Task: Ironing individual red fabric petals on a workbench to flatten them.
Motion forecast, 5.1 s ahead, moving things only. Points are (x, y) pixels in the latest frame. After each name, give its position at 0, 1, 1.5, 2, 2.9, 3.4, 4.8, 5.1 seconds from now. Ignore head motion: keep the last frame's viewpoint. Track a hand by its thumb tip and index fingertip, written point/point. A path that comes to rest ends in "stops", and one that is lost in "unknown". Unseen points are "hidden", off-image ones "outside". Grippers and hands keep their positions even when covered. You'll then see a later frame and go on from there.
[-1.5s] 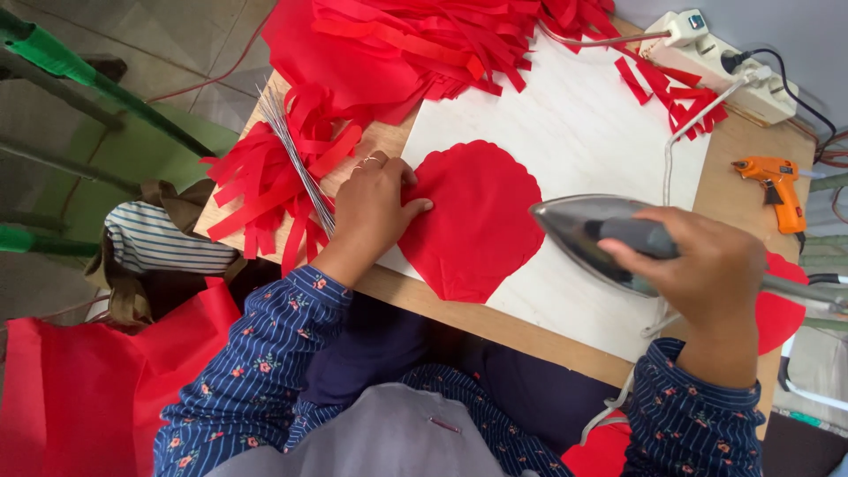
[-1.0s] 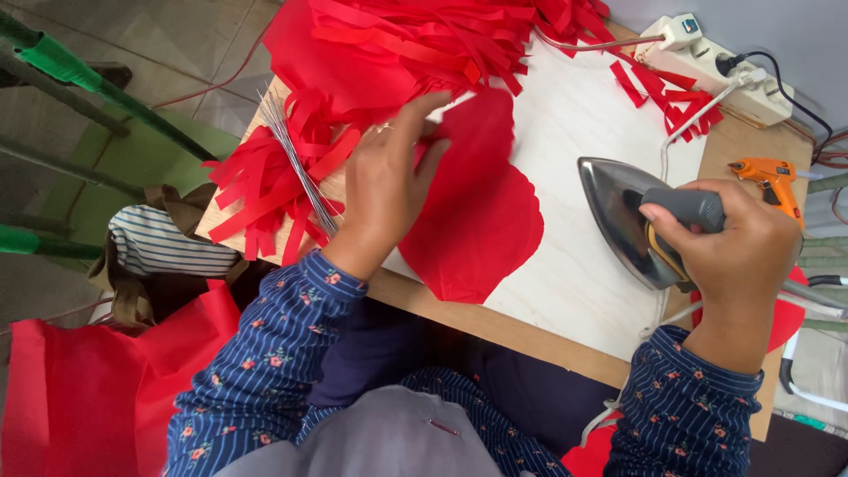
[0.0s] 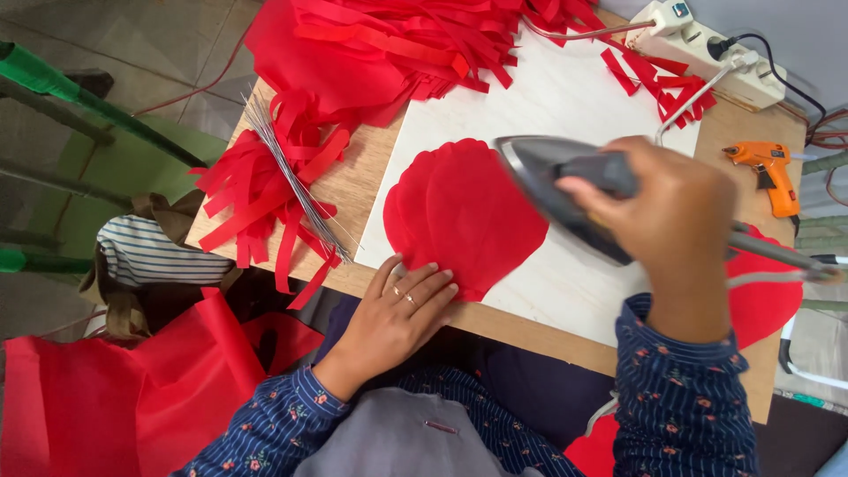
grey electric iron: (583, 193) (488, 196) (515, 185) (541, 227) (533, 225) (557, 259) (599, 165) (599, 165)
red scalloped fabric petal: (485, 219) (422, 211) (422, 211) (422, 211) (422, 211) (422, 211) (623, 241) (838, 313)
left hand: (451, 311)/(455, 283) (445, 319)/(455, 271) (442, 305)/(460, 270) (404, 207)/(415, 173) (430, 200)/(434, 171) (431, 200)/(434, 169) (528, 234)/(530, 211) (476, 276)/(484, 255)
right hand: (563, 178)/(605, 158) (457, 177)/(493, 152) (490, 159)/(533, 134) (513, 209)/(544, 190) (511, 245)/(520, 214) (533, 289)/(541, 260) (667, 266)/(661, 239) outside

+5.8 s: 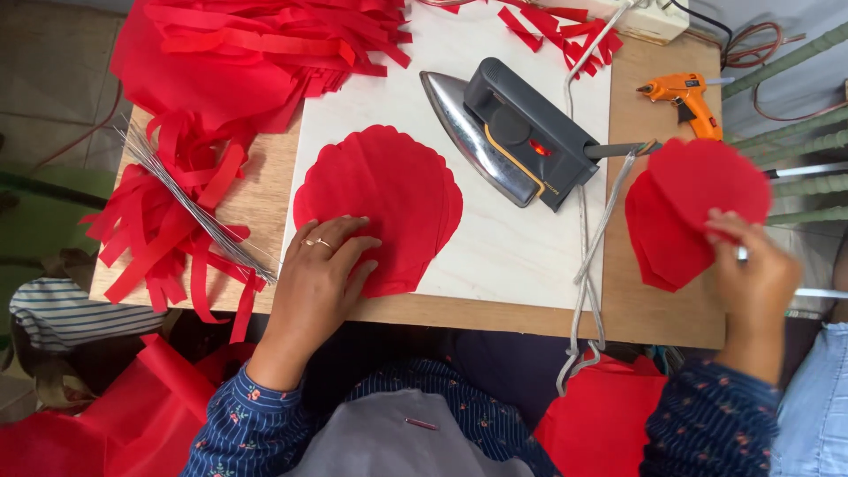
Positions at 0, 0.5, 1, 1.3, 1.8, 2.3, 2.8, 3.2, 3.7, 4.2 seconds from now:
grey electric iron: (511, 135) (511, 135) (500, 138) (506, 130) (395, 207) (433, 200) (498, 203) (478, 202) (484, 203) (502, 216)
red scalloped fabric petal: (709, 192) (682, 216) (670, 210) stops
left hand: (369, 259)/(375, 241) (365, 264)/(366, 249) (344, 244)/(323, 208) (386, 243)/(331, 180) (368, 236)/(333, 182) (367, 236)/(332, 178) (373, 229)/(339, 168) (352, 215)/(344, 161) stops
right hand: (724, 231)/(714, 222) (670, 262)/(676, 249) (500, 99)/(515, 56) (518, 79)/(510, 37) (384, 173)/(378, 128) (424, 158)/(425, 115) (473, 189)/(507, 165) (454, 222)/(468, 189) (460, 229)/(479, 200) (480, 249)/(493, 214)

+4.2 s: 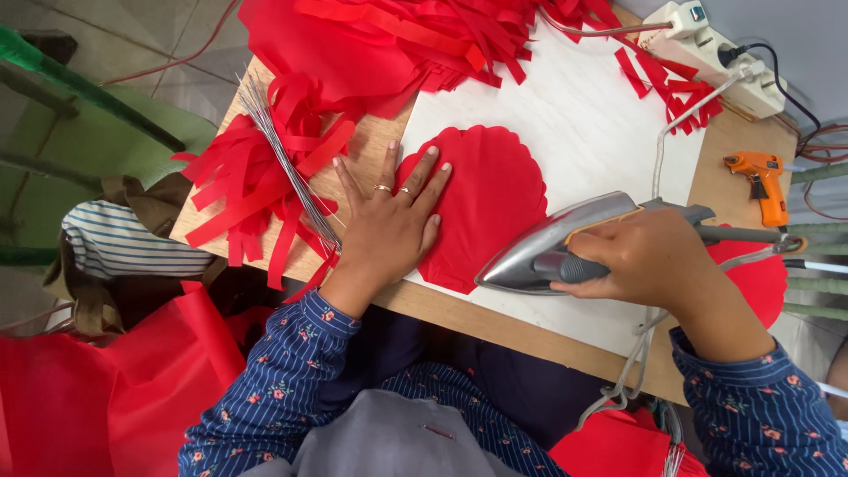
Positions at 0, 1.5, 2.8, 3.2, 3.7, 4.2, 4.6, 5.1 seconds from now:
grey electric iron: (578, 249) (568, 232) (556, 177) (559, 183) (570, 173) (531, 193) (564, 183) (606, 165)
left hand: (440, 213)/(450, 164) (466, 255)/(438, 158) (475, 309)/(472, 245) (482, 237)/(452, 166) (486, 242)/(448, 162) (488, 251)/(442, 162) (489, 253)/(444, 161) (462, 265)/(465, 233)
right hand: (557, 278)/(579, 247) (550, 236)/(590, 214) (540, 160)/(589, 155) (537, 158)/(586, 161) (551, 149)/(607, 153) (514, 169)/(570, 169) (549, 154)/(603, 161) (599, 122)/(649, 132)

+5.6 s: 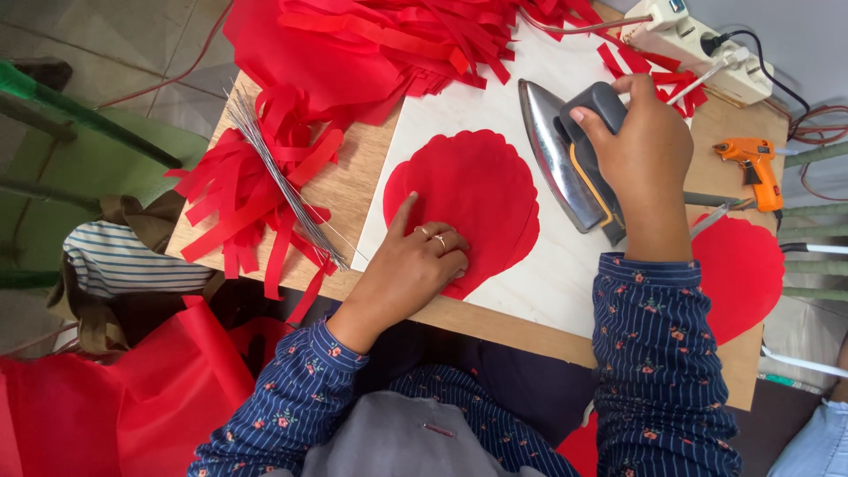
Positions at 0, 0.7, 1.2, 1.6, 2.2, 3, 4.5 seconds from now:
grey electric iron: (578, 156) (606, 154) (606, 154) (606, 154) (606, 154) (606, 154) (812, 223)
red scalloped fabric petal: (474, 209) (684, 235) (769, 214) (785, 310) (752, 272) (775, 281) (775, 281)
red scalloped fabric petal: hidden (545, 236) (568, 262) stops
red scalloped fabric petal: hidden hidden (511, 216) (552, 239) (501, 236) (480, 235) (661, 269)
left hand: (461, 257)/(455, 264) (514, 251)/(519, 197) (516, 284)/(520, 261) (516, 255)/(530, 261) (422, 230)/(424, 225) (405, 233)/(415, 215) (608, 231)/(611, 209)
right hand: (575, 109)/(618, 87) (755, 240)/(777, 217) outside outside (778, 313)/(767, 299) (649, 154)/(670, 122) outside/(837, 271)

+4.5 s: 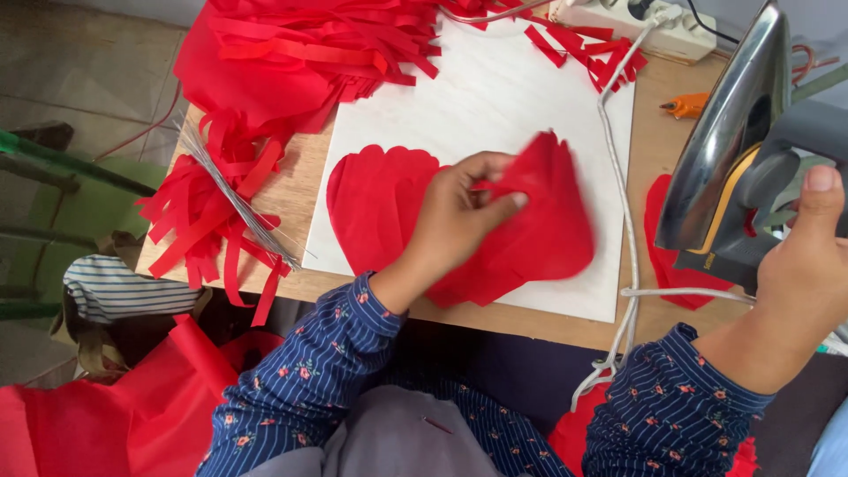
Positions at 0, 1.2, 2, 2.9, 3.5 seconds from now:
grey electric iron: (755, 166) (707, 167) (552, 224) (532, 210) (554, 192)
red scalloped fabric petal: (537, 219) (494, 235) (468, 237) stops
left hand: (521, 198)/(520, 176) (463, 221)/(449, 197) (450, 318)/(459, 279) (446, 286)/(447, 274) (456, 264)/(442, 265)
right hand: (817, 174)/(790, 212) (759, 161)/(807, 135) (535, 231)/(553, 200) (517, 206)/(552, 191) (538, 181)/(577, 165)

